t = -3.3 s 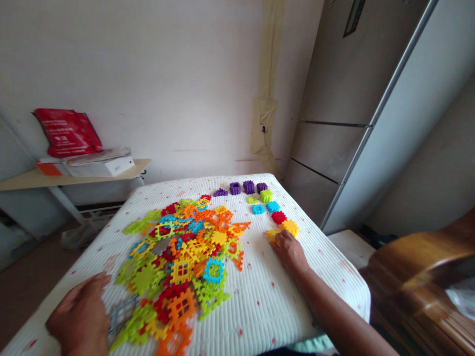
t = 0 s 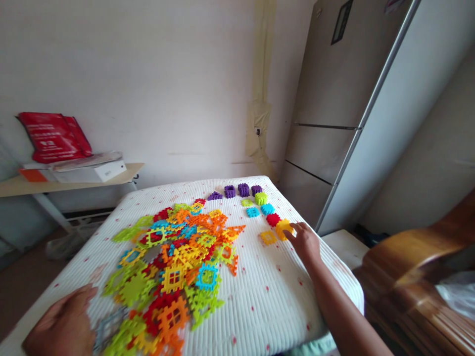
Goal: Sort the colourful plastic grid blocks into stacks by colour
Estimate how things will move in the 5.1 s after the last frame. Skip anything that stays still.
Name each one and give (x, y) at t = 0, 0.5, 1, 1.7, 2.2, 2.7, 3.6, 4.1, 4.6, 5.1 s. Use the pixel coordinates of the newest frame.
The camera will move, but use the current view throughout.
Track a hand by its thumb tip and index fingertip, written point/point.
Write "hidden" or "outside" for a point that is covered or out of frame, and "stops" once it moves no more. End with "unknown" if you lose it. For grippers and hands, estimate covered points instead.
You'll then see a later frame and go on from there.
yellow open grid block: hidden hidden hidden (211, 213) (212, 214) (206, 206) (222, 224) (266, 234) (264, 235) hidden
right hand: (288, 230)/(289, 226) (286, 231)/(288, 229) (251, 234)/(248, 232) (216, 224)/(216, 226) (216, 228)/(210, 228) (220, 225)/(212, 225) (216, 233)/(219, 220) (267, 240)/(269, 232) (269, 242)/(269, 238) (259, 240)/(256, 234)

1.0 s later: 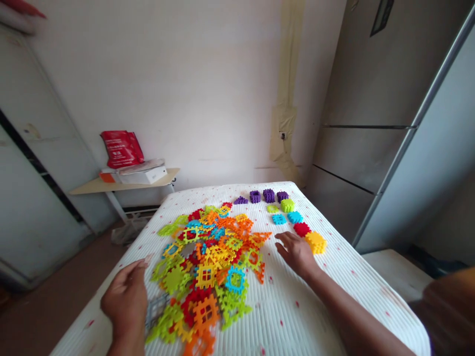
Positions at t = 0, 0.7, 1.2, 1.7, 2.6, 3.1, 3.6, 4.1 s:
yellow open grid block: hidden (238, 216) (239, 218) (234, 210) (250, 228) (295, 244) (293, 244) hidden
left hand: (143, 265)/(141, 262) (220, 221)/(227, 217) (237, 222)/(241, 218) (233, 208)/(233, 211) (245, 223)/(241, 226) (172, 231)/(171, 229) (163, 246)/(162, 244) (164, 246)/(163, 245)
right hand: (278, 242)/(274, 239) (242, 228)/(242, 230) (243, 232)/(237, 231) (247, 229)/(239, 228) (243, 236)/(246, 224) (296, 250)/(297, 242) (297, 253)/(297, 248) (287, 249)/(283, 242)

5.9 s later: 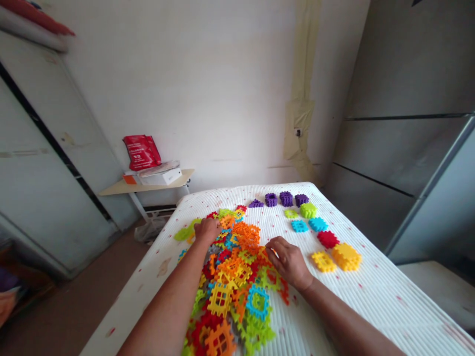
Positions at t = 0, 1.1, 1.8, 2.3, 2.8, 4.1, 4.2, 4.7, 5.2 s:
yellow window grid block: hidden (240, 255) (318, 262) (323, 258) stops
left hand: (219, 228)/(220, 229) (231, 251)/(229, 251) (178, 258)/(178, 256) (166, 266)/(165, 266) (169, 267)/(169, 266) (192, 247)/(194, 245) (195, 249)/(196, 242) (193, 252)/(204, 239) (199, 240)/(207, 239)
right hand: (269, 251)/(266, 253) (241, 276)/(247, 254) (314, 265)/(316, 253) (326, 267)/(329, 262) (323, 267)/(327, 258) (307, 284)/(304, 280) stops

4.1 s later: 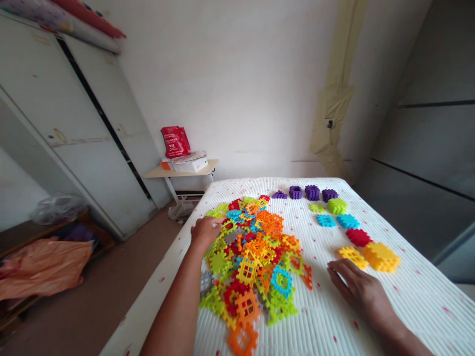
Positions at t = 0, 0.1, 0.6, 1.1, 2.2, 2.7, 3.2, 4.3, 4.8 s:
red window grid block: hidden hidden hidden (248, 216) (248, 216) (253, 215) (269, 244) (336, 231) (335, 233)
left hand: (221, 226)/(222, 224) (223, 228)/(224, 222) (222, 229)/(231, 220) (228, 220)/(235, 220) (236, 209)/(232, 206) (240, 213)/(241, 212) (255, 244)/(265, 245) (245, 236)/(249, 231) (237, 233)/(241, 229)
right hand: (333, 273)/(329, 270) (333, 274)/(329, 270) (332, 274)/(328, 271) (332, 274)/(328, 272) (333, 269)/(330, 279) (329, 270)/(325, 277) (290, 258)/(288, 242) (343, 238)/(329, 227) unknown

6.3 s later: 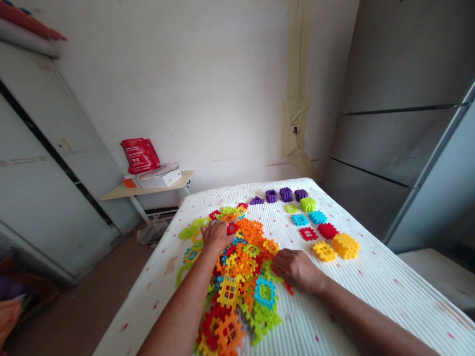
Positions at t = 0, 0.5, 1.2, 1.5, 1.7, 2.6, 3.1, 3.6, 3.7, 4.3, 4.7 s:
red window grid block: (232, 228) (229, 229) (255, 262) (275, 246) (306, 228) (308, 232) stops
red window grid block: (242, 206) (242, 206) (242, 206) (242, 206) (242, 206) (242, 206) (245, 204) (241, 207) (239, 208) (236, 245) (250, 259)
left hand: (233, 235)/(229, 229) (226, 237)/(228, 223) (245, 268)/(251, 246) (241, 262)/(241, 239) (219, 250)/(217, 238) (216, 233)/(219, 229) (247, 207)/(242, 204) (242, 212)/(240, 206) (238, 213)/(237, 206) (230, 254)/(232, 229) (242, 266)/(245, 240)
right hand: (273, 266)/(281, 273) (274, 265)/(280, 272) (260, 277)/(253, 255) (281, 255)/(271, 237) (311, 235)/(299, 224) (314, 234)/(303, 227) (278, 272)/(284, 282) (279, 268)/(286, 277) (280, 270)/(285, 279) (278, 265)/(275, 268) (257, 274)/(250, 254)

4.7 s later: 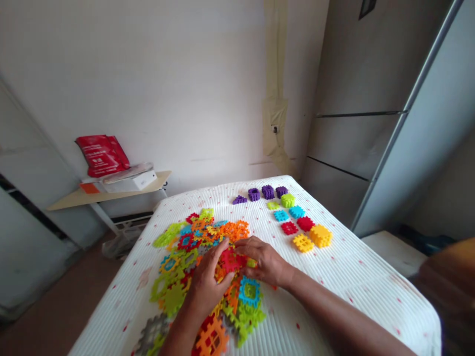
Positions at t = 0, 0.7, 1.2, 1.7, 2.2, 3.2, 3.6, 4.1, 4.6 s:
red window grid block: (232, 260) (265, 232) (289, 226) stops
red window grid block: (193, 218) (193, 218) (193, 218) (193, 218) (193, 218) (194, 217) (192, 213) (233, 250) (240, 255)
left hand: (225, 268)/(227, 241) (221, 260)/(212, 237) (202, 252)/(195, 241) (201, 253)/(197, 243) (187, 251)/(191, 246) (193, 218)/(188, 217) (185, 215)/(188, 215) (223, 262)/(232, 256) (230, 268)/(239, 261)
right hand: (241, 274)/(233, 255) (273, 241)/(262, 222) (299, 231)/(285, 219) (298, 232)/(286, 225) (273, 243)/(267, 243) (263, 250)/(267, 259) (264, 249)/(268, 257) (251, 259)/(249, 243) (243, 271)/(242, 250)

